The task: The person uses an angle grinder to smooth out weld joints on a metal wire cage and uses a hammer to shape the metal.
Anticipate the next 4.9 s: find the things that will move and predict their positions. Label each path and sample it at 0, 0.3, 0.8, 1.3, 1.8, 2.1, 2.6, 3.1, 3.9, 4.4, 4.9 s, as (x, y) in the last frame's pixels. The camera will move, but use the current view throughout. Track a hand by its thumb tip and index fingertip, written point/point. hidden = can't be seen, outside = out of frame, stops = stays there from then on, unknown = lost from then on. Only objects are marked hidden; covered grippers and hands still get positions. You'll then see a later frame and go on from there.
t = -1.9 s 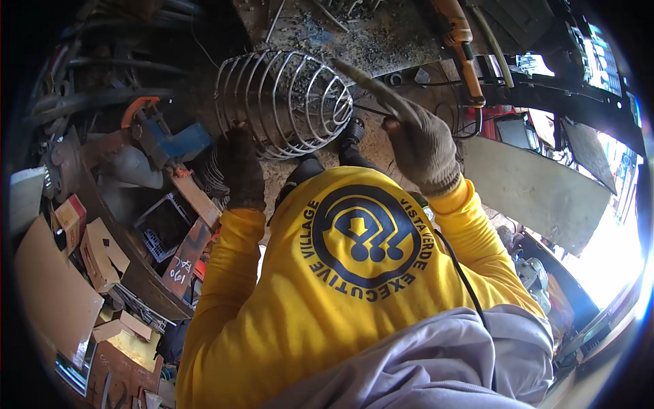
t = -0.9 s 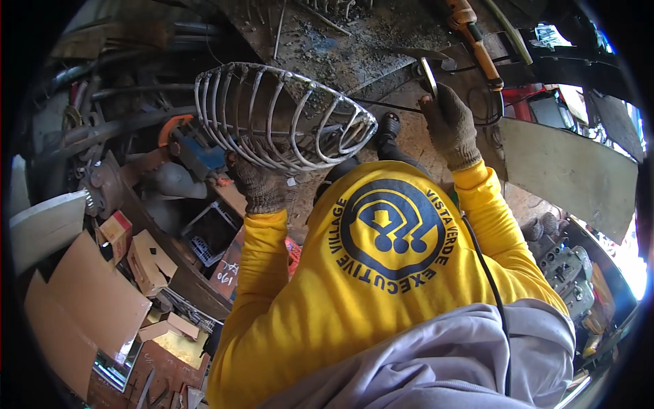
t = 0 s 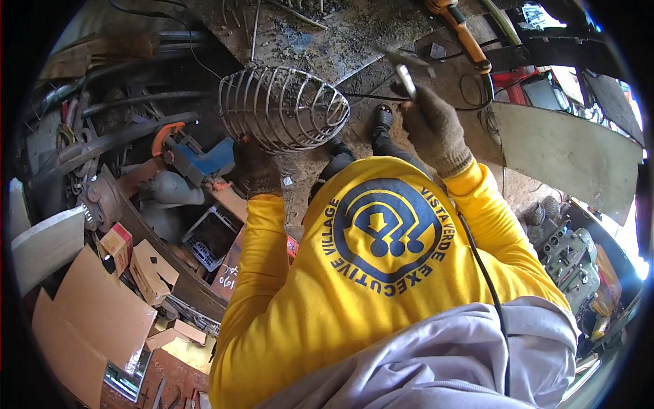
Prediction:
metal chipping hammer: (403, 69) (381, 76) (379, 83) (358, 89) (391, 88) (387, 78) (367, 95) (380, 86) (383, 75) (376, 68) (382, 72)
left hand: (239, 134)/(244, 119) (243, 130)/(245, 119) (257, 127)/(254, 119) (267, 124)/(253, 120) (265, 127)/(258, 119) (256, 125)/(255, 114) (248, 127)/(254, 112) (245, 127)/(252, 110) (242, 131)/(252, 113) stops
right hand: (405, 109)/(399, 96) (394, 116)/(385, 107) (387, 119)/(379, 101) (384, 123)/(379, 105) (392, 119)/(385, 99) (394, 114)/(393, 104) (393, 123)/(390, 101) (390, 119)/(387, 92) (397, 113)/(392, 95) (387, 107)/(382, 82) (389, 111)/(383, 89)

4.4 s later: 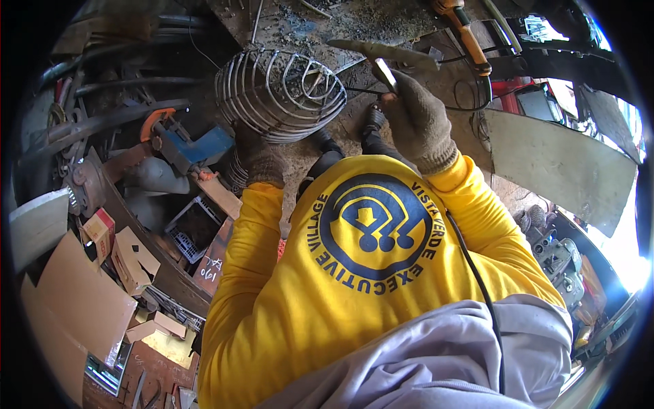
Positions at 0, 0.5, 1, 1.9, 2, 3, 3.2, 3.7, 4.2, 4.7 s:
metal chipping hammer: (379, 60) (384, 65) (412, 60) (421, 57) (422, 62) (375, 92) (368, 118) (382, 83) (373, 81) (360, 78)
left hand: (236, 118)/(247, 102) (238, 118)/(249, 104) (239, 131)/(244, 114) (247, 121)/(255, 111) (248, 121)/(255, 111) (254, 129)/(253, 117) (272, 144)/(252, 120) (277, 138)/(254, 119) (270, 144)/(257, 121) (271, 130)/(259, 117)
right hand: (386, 99)/(383, 75) (388, 104)/(384, 82) (409, 103)/(410, 99) (427, 101)/(433, 70) (420, 104)/(422, 77) (383, 120)/(380, 104) (379, 130)/(373, 109) (388, 112)/(386, 99) (381, 105)/(379, 88) (377, 103)/(377, 89)

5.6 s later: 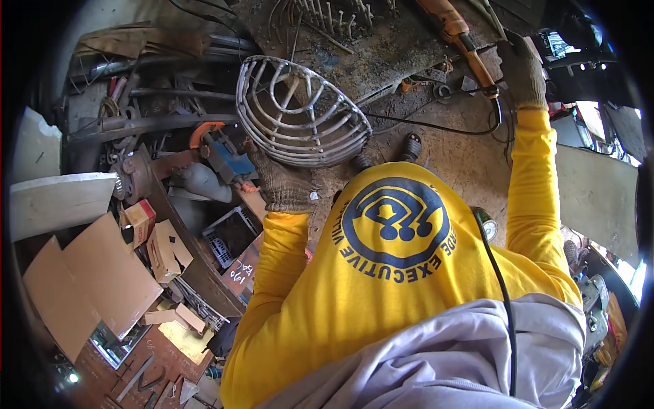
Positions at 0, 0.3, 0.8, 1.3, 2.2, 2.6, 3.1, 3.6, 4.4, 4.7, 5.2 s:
metal wire cage: (298, 112) (301, 111) (317, 112) (323, 111) stops
metal chipping hammer: (495, 17) (494, 14) (419, 89) (357, 123) (359, 126) (357, 124) (329, 131) (342, 100) (324, 141) (340, 98) (374, 65)
left hand: (246, 141)/(269, 113) (250, 141)/(272, 113) (279, 146)/(294, 132) (299, 146)/(319, 135) (298, 147)/(319, 135) (297, 149)/(323, 141) (309, 147)/(323, 135) (300, 145)/(328, 139) (305, 149)/(325, 144) (299, 144)/(327, 135) (295, 146)/(314, 140)
right hand: (502, 41)/(506, 31) (500, 37)/(503, 32) (434, 113)/(433, 98) (386, 134)/(381, 113) (388, 136)/(388, 114) (386, 138)/(385, 117) (370, 139)/(363, 115) (372, 130)/(370, 113) (363, 144)/(367, 132) (373, 121)/(373, 103) (395, 100)/(394, 86)

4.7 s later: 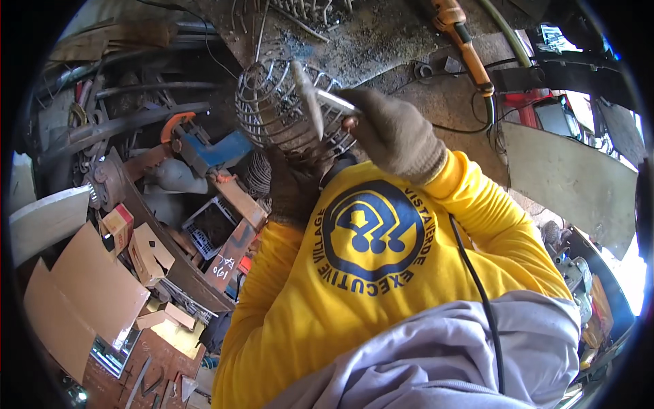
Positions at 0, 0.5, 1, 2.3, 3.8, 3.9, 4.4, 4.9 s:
metal wire cage: (293, 109) (294, 109) (294, 110) (296, 112) (295, 108) (295, 109) (264, 109) (258, 100)
metal chipping hammer: (314, 95) (342, 60) (340, 75) (347, 78) (387, 43) (440, 23) outside outside
left hand: (271, 143)/(301, 129) (266, 146)/(286, 137) (269, 148)/(289, 131) (278, 149)/(296, 139) (259, 149)/(275, 129) (252, 149)/(270, 128) (210, 161)/(233, 124) (191, 160)/(216, 112)
right hand: (352, 122)/(352, 100) (378, 97)/(378, 81) (370, 96)/(368, 71) (369, 99)/(366, 76) (408, 80)/(411, 70) (443, 65)/(444, 57) (493, 23)/(494, 14) (489, 22)/(492, 10)

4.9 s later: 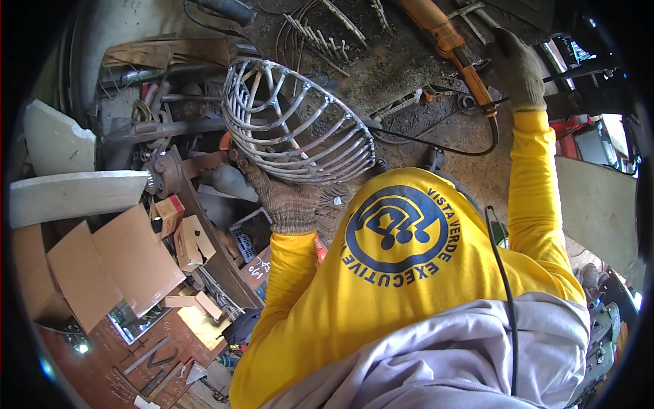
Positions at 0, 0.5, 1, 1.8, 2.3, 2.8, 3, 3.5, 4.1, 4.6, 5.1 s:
metal wire cage: (293, 123) (288, 116) (298, 120) (309, 120) (315, 122) (314, 129) (320, 128) (331, 126) (335, 120) stops
metal chipping hammer: (474, 12) (487, 58) (487, 58) (487, 58) (487, 58) (499, 55) (524, 29) (359, 122) (372, 110) (365, 112) (374, 120)
left hand: (239, 162)/(261, 129) (242, 142)/(270, 119) (252, 145)/(275, 133) (265, 142)/(284, 134) (274, 147)/(297, 132) (279, 156)/(298, 147) (288, 155)/(308, 150) (301, 151)/(330, 149) (305, 146)/(333, 142) stops
right hand: (491, 43)/(494, 29) (431, 128)/(433, 106) (415, 143)/(412, 125) (412, 170)/(412, 153) (495, 76)/(506, 63) (509, 57)/(514, 52) (544, 66)/(543, 59) (402, 162)/(402, 156) (401, 154)/(403, 141) (399, 153)/(400, 144) (391, 152)/(394, 141)

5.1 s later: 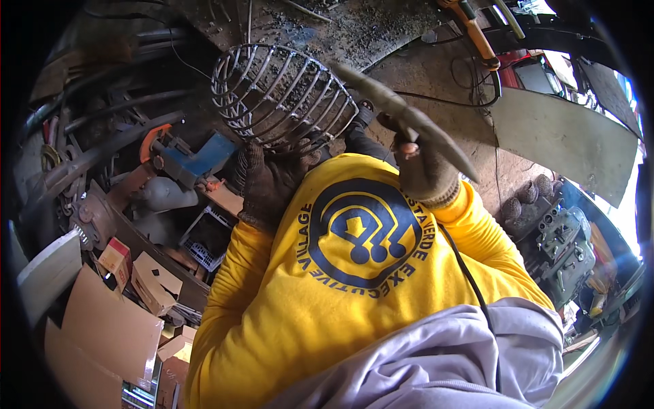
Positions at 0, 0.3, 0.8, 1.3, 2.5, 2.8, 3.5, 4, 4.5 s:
metal chipping hammer: (405, 115) (401, 111) (377, 125) (337, 79) (391, 110) (376, 100) (325, 77) (377, 44) (385, 40)
left hand: (249, 141)/(287, 125) (247, 140)/(290, 123) (242, 141)/(292, 125) (246, 140)/(292, 127) (246, 141)/(282, 138) (238, 144)/(282, 134) unknown
right hand: (385, 136)/(383, 118) (392, 134)/(388, 117) (392, 127)/(388, 96) (375, 129)/(371, 100) (372, 136)/(368, 98) (375, 123)/(379, 93) (358, 111)/(358, 84) (374, 104)/(378, 84) (388, 106)/(385, 89)

